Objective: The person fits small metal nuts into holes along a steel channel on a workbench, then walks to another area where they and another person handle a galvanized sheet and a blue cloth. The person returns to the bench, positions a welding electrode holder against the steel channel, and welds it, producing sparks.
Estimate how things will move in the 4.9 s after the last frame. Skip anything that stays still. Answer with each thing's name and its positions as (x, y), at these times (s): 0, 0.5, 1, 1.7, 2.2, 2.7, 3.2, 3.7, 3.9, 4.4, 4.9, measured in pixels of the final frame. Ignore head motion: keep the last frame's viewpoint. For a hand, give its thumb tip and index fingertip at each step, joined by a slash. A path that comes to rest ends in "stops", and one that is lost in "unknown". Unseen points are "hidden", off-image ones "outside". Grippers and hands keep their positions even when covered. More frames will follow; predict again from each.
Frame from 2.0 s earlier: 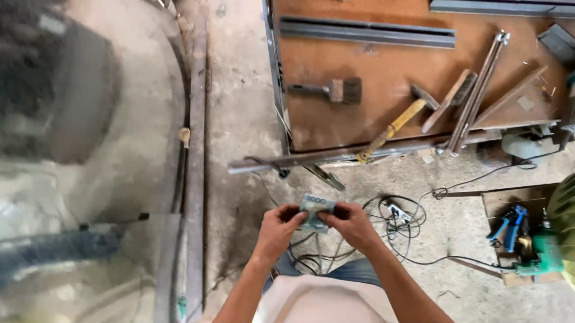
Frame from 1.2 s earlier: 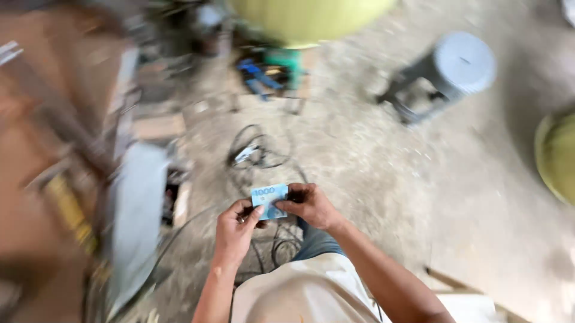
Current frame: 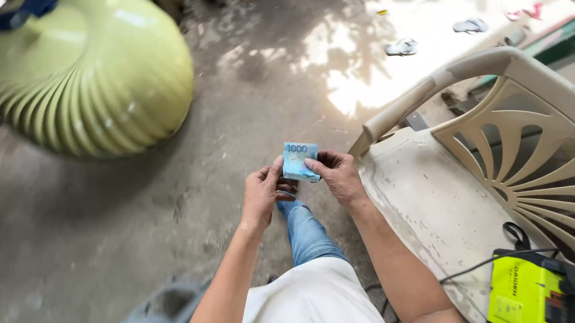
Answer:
folded blue 1000 banknote: (300, 161) (371, 4) outside outside outside outside hidden hidden hidden hidden hidden
left hand: (281, 163)/(289, 171) (356, 3)/(362, 5) outside outside outside outside outside outside outside outside outside
right hand: (308, 163)/(307, 158) outside outside outside outside outside outside outside outside outside outside

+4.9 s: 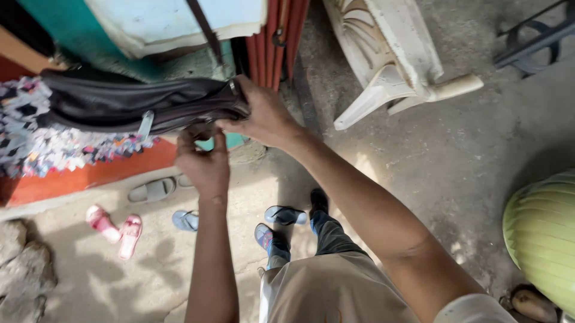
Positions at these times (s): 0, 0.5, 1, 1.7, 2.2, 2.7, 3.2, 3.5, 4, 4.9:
dark leather shoulder bag: (144, 103) (166, 98) (177, 105) hidden hidden hidden hidden hidden hidden hidden
left hand: (213, 127)/(207, 129) (156, 147)/(147, 154) (295, 218)/(287, 220) (520, 80)/(514, 77) (546, 17)/(536, 19) outside outside outside outside outside
right hand: (218, 127)/(227, 89) (245, 119)/(257, 74) (426, 179)/(424, 173) (528, 167)/(523, 169) (551, 103)/(549, 104) outside outside outside outside outside

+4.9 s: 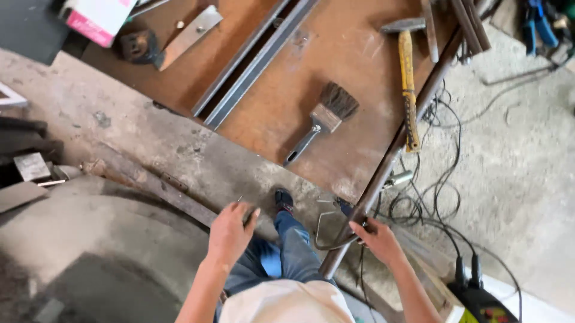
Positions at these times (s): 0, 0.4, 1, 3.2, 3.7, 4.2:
blue-handled welding electrode holder: (346, 208) hidden hidden hidden (363, 55) outside
left hand: (256, 212)/(252, 204) (210, 98)/(205, 85) (250, 21)/outside (278, 49)/(256, 26) (273, 46)/(256, 34) (274, 43)/(258, 30)
right hand: (353, 223)/(356, 225) (380, 205)/(387, 206) (282, 59)/(309, 26) unknown

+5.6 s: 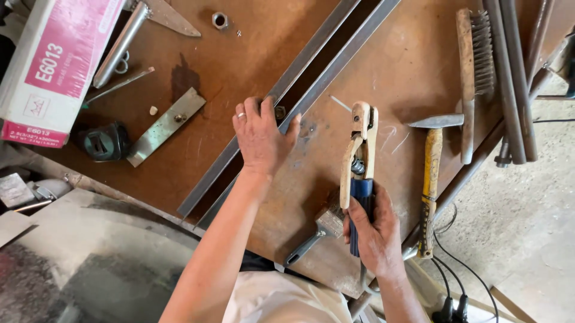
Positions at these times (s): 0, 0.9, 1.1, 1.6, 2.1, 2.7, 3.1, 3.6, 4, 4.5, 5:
blue-handled welding electrode holder: (360, 172) (379, 150) (380, 168) (384, 257) (359, 267) (358, 266) (350, 268) (347, 260) (348, 262) (339, 263) (342, 258)
small steel hex nut: (220, 20) (192, 114) (177, 207) (188, 213) (196, 218) (204, 213) (204, 213) (206, 212) (203, 212) (200, 214) (198, 215)
left hand: (296, 118)/(271, 99) (195, 132)/(185, 128) (180, 211)/(171, 202) (176, 231)/(174, 219) (188, 228)/(191, 220) (196, 225)/(198, 217) (197, 226)/(197, 215) (197, 225)/(200, 213) (200, 245)/(192, 221) (204, 247)/(190, 221) (209, 217)/(179, 199)
right hand: (352, 199)/(357, 181) (370, 186)/(386, 168) (370, 208)/(389, 188) (367, 279)/(393, 270) (347, 294)/(367, 287) (344, 294)/(365, 288) (337, 296)/(359, 290) (337, 292)/(358, 286) (336, 292)/(358, 284) (328, 293)/(351, 284) (332, 290)/(360, 279)

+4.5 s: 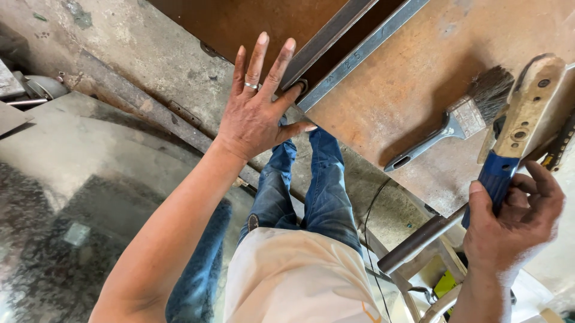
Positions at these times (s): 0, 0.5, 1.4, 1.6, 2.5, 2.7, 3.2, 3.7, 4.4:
blue-handled welding electrode holder: (510, 148) (515, 142) (563, 77) (562, 62) (565, 9) (552, 19) outside (565, 1) outside
left hand: (313, 124)/(295, 89) (343, 73)/(316, 32) outside outside outside outside outside outside (399, 3)/outside
right hand: (477, 187)/(531, 170) (488, 182)/(544, 166) outside (559, 114)/(568, 76) outside/(566, 10) (572, 39)/(548, 14) outside (568, 25)/(569, 2) outside/(567, 5)

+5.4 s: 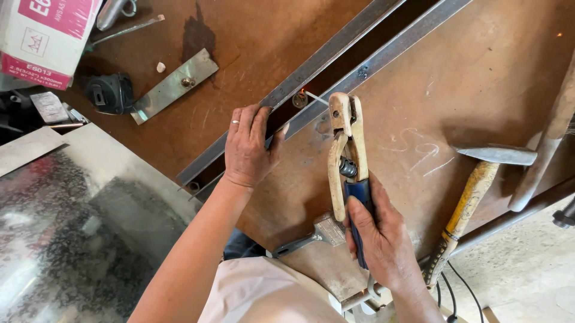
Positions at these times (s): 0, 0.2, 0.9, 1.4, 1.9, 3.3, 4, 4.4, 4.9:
blue-handled welding electrode holder: (351, 173) (350, 172) (346, 174) (346, 172) (372, 189) (336, 176) (338, 178) (389, 190) (377, 144)
right hand: (352, 202)/(356, 168) (351, 202)/(355, 169) (348, 201)/(349, 167) (346, 195)/(349, 164) (367, 222)/(374, 189) (331, 205)/(359, 162) (334, 205)/(359, 170) (390, 242)/(419, 187) (383, 176)/(403, 130)

